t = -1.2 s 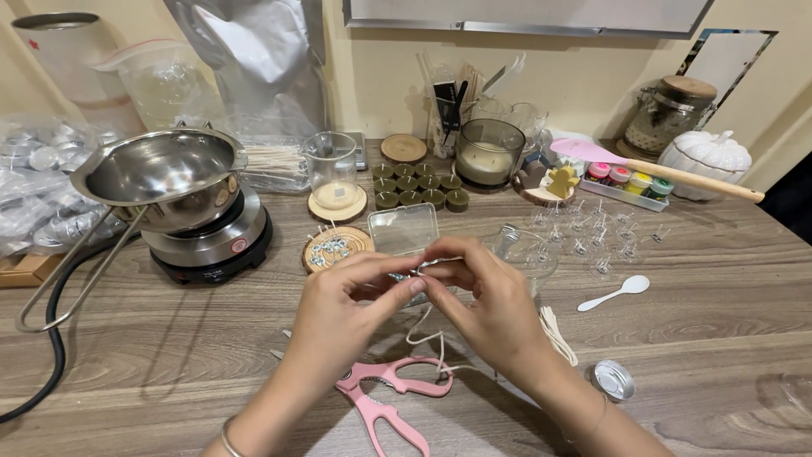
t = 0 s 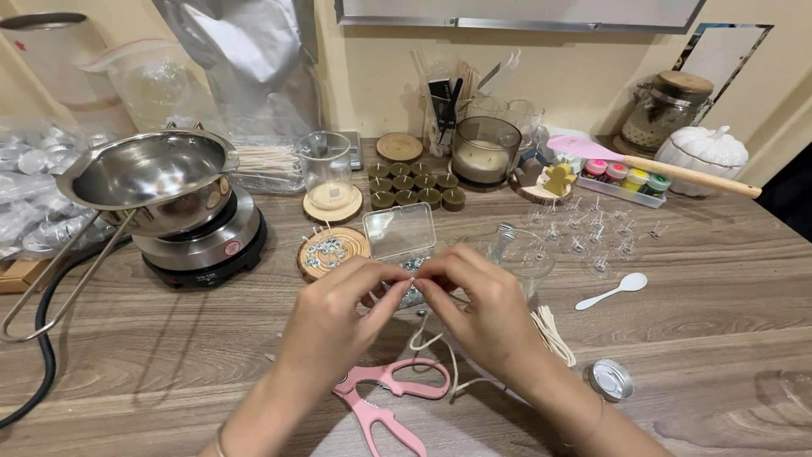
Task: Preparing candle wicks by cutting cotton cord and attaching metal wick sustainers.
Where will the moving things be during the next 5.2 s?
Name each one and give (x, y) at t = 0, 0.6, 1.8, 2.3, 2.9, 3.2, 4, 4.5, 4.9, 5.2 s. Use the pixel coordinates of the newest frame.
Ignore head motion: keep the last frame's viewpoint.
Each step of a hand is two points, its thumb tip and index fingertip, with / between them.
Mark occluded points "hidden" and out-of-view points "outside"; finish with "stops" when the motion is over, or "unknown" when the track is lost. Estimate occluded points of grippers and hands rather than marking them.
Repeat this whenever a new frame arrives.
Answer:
loose white cotton wick cord: (439, 338) (444, 329) (489, 356) (444, 324) (430, 326) (444, 328) (447, 328) (447, 333) (461, 317) (449, 312)
small metal wick sustainer: (411, 277) (404, 272) hidden (412, 266) (405, 264) (401, 254) (424, 269) (427, 269) (430, 281) (425, 275)
left hand: (404, 290)/(403, 273) (397, 282)/(393, 261) (424, 320)/(421, 313) (397, 268)/(414, 268) (397, 269)/(410, 256) (383, 257)/(406, 256) (410, 277)/(424, 267) (419, 283)/(425, 268) (418, 288)/(420, 268) (415, 288)/(411, 265)
right hand: (421, 286)/(423, 272) (422, 278)/(422, 268) (468, 309)/(465, 300) (436, 272)/(427, 265) (433, 275)/(423, 267) (438, 273)/(432, 263) (437, 276)/(440, 264) (436, 272)/(430, 278) stops

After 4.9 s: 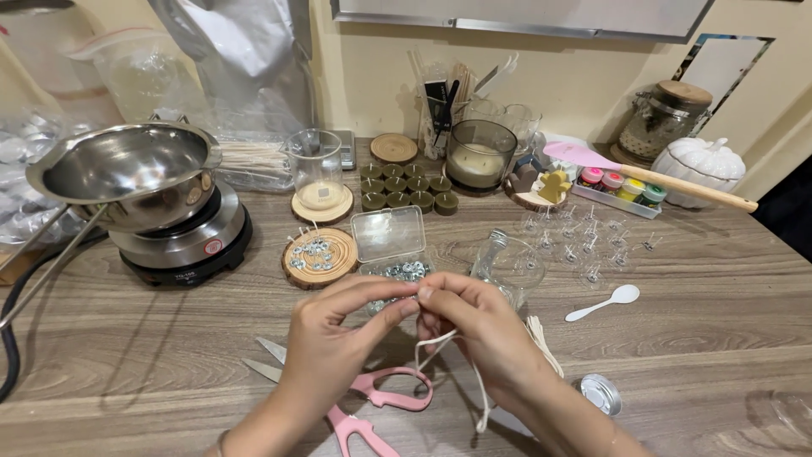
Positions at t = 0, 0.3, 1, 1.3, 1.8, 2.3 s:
loose white cotton wick cord: (448, 336) (436, 331) (436, 345) (426, 363) (433, 371) (437, 391)
small metal wick sustainer: (416, 298) (410, 292) (405, 305) (393, 310) (403, 326) hidden
left hand: (403, 306)/(405, 285) (399, 306)/(396, 282) (396, 319)/(392, 313) (389, 318)/(383, 314) (397, 334)/(387, 333) (402, 342)/(389, 335)
right hand: (427, 290)/(416, 299) (428, 292)/(418, 297) (414, 305)/(410, 304) (406, 327)/(395, 291) (410, 337)/(409, 315) (402, 347)/(407, 319)

